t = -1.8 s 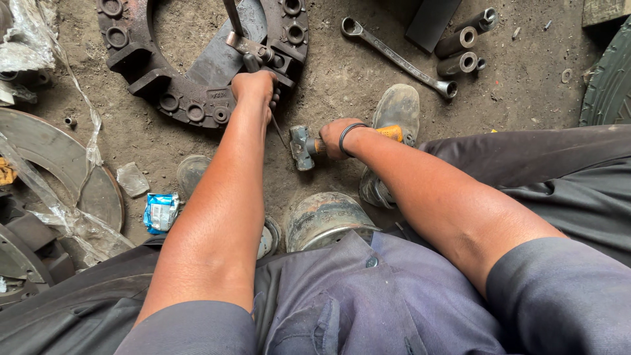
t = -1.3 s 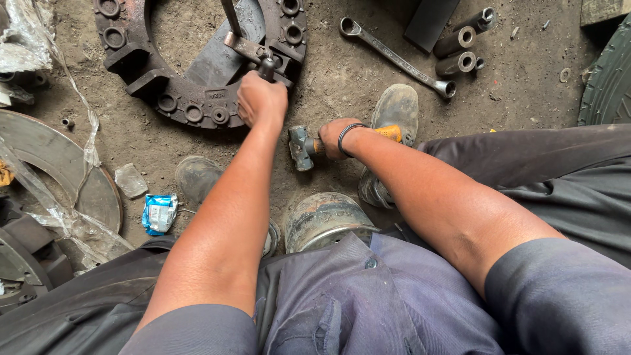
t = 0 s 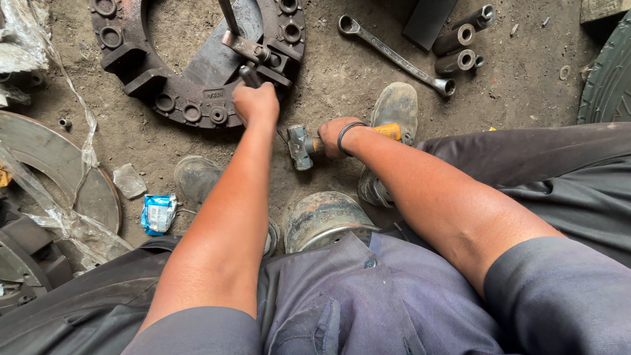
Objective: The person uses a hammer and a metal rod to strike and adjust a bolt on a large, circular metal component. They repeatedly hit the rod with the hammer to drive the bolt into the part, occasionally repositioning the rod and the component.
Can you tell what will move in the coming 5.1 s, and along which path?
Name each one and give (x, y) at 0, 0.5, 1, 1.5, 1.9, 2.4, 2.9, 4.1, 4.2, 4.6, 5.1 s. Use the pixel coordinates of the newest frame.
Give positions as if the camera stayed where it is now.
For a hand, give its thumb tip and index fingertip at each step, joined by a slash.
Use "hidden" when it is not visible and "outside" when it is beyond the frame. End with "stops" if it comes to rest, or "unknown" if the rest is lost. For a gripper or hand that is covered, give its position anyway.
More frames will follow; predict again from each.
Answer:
hammer with yellow handle: (329, 143) (329, 143) (329, 143) (328, 143) (328, 144) (328, 143) (330, 144) (291, 122) (292, 121) (291, 131) (313, 128)
dark-handled screwdriver-like metal rod: (263, 102) (265, 106) (267, 102) (264, 99) (265, 77) (272, 79) (275, 80) (219, 112) (221, 112) (220, 114) (243, 114)
left hand: (269, 85)/(265, 87) (271, 85)/(274, 90) (278, 86)/(273, 90) (275, 86)/(274, 88) (271, 88)/(268, 85) (275, 89)/(270, 88) (277, 88)/(268, 82) (224, 93)/(219, 100) (224, 93)/(219, 99) (223, 94)/(219, 100) (249, 93)/(248, 96)
right hand: (334, 150)/(330, 143) (332, 150)/(329, 143) (333, 150)/(330, 143) (333, 151)/(329, 143) (333, 150)/(330, 143) (331, 149)/(329, 143) (332, 150)/(329, 143) (291, 132)/(296, 125) (290, 131)/(296, 124) (290, 142)/(293, 134) (313, 141)/(314, 132)

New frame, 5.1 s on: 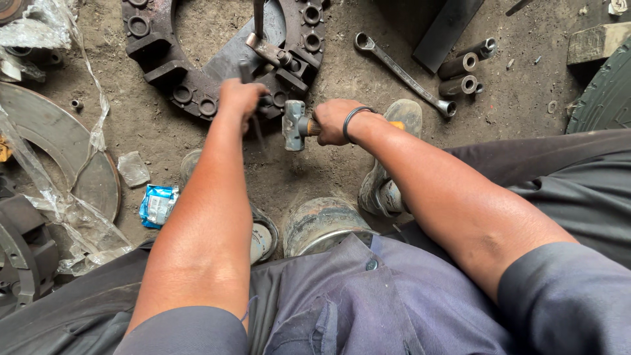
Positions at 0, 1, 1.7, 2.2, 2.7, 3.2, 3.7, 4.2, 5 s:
hammer with yellow handle: (325, 127) (330, 132) (330, 136) (330, 136) (330, 136) (331, 133) (330, 131) (311, 130) (324, 132)
dark-handled screwdriver-like metal rod: (253, 108) (288, 77) (290, 78) (286, 77) (289, 77) (289, 80) (270, 72) (231, 99) (259, 100)
left hand: (262, 88)/(260, 90) (289, 82)/(282, 82) (289, 89)/(284, 83) (288, 84)/(281, 83) (288, 86)/(283, 85) (289, 91)/(286, 87) (279, 83)/(275, 77) (236, 71)/(235, 76) (275, 81)/(267, 81)
right hand: (324, 140)/(325, 131) (331, 145)/(331, 135) (332, 147)/(332, 139) (331, 147)/(332, 138) (330, 148)/(331, 138) (330, 146)/(331, 136) (330, 145)/(329, 135) (308, 144)/(309, 131) (323, 146)/(324, 136)

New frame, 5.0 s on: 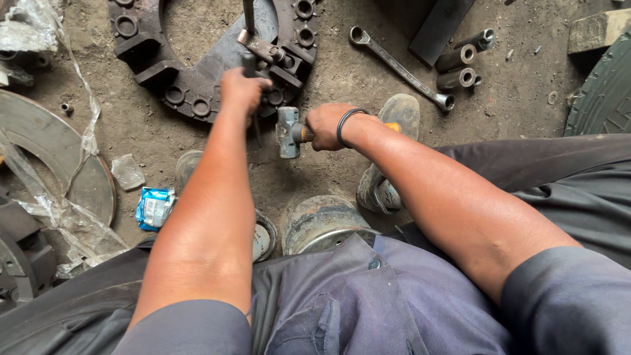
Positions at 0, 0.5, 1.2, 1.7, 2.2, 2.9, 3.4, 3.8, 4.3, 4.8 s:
hammer with yellow handle: (319, 132) (336, 142) (338, 141) stops
dark-handled screwdriver-like metal rod: (253, 101) (270, 101) (268, 97) (268, 98) (278, 107) (248, 89) (249, 75) (246, 79) stops
left hand: (270, 82)/(261, 81) (282, 82)/(276, 84) (277, 81)/(274, 79) (280, 79)/(279, 83) (278, 79)/(281, 85) (233, 59)/(239, 65) (239, 59)/(242, 57) (224, 50)/(229, 58) (228, 55)/(232, 63) (230, 56)/(236, 62)
right hand: (319, 146)/(319, 136) (337, 150)/(341, 149) (336, 150)/(339, 142) (343, 146)/(339, 138) stops

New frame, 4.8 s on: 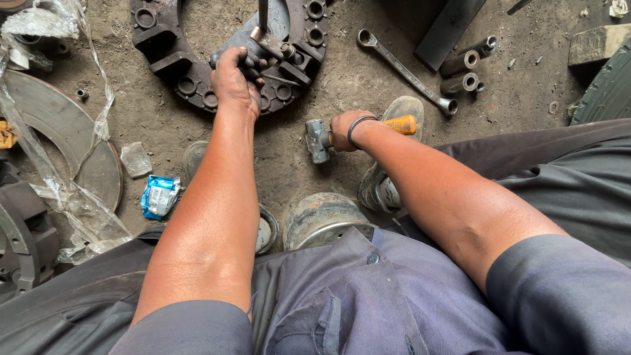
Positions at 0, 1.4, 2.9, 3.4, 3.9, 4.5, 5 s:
hammer with yellow handle: (345, 136) (348, 118) outside (303, 8) (377, 63) (371, 110) (369, 116)
dark-handled screwdriver-like metal rod: (255, 73) (256, 74) (268, 71) (275, 75) (255, 69) (295, 95) (305, 109)
left hand: (239, 48)/(244, 54) (241, 50)/(249, 53) (257, 47)/(260, 51) (265, 57)/(273, 59) (240, 47)/(253, 54) (308, 91)/(298, 79) (322, 124)/(304, 94)
right hand: (342, 143)/(344, 138) (341, 130)/(340, 123) outside (290, 20)/(293, 13) (359, 72)/(370, 68) (363, 118)/(367, 115) (363, 123)/(363, 118)

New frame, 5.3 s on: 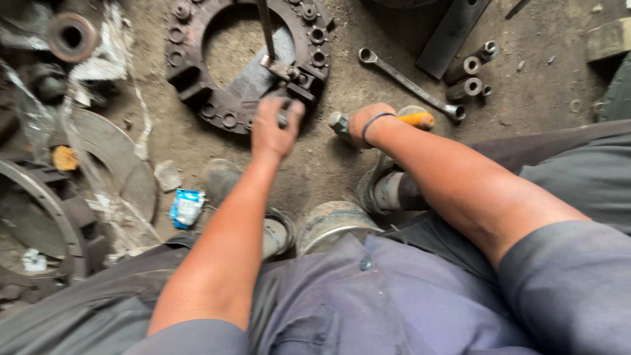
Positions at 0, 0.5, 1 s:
dark-handled screwdriver-like metal rod: (284, 111) (257, 103) (261, 104)
left hand: (295, 105)/(283, 102) (275, 91)/(274, 97) (274, 95)/(274, 98)

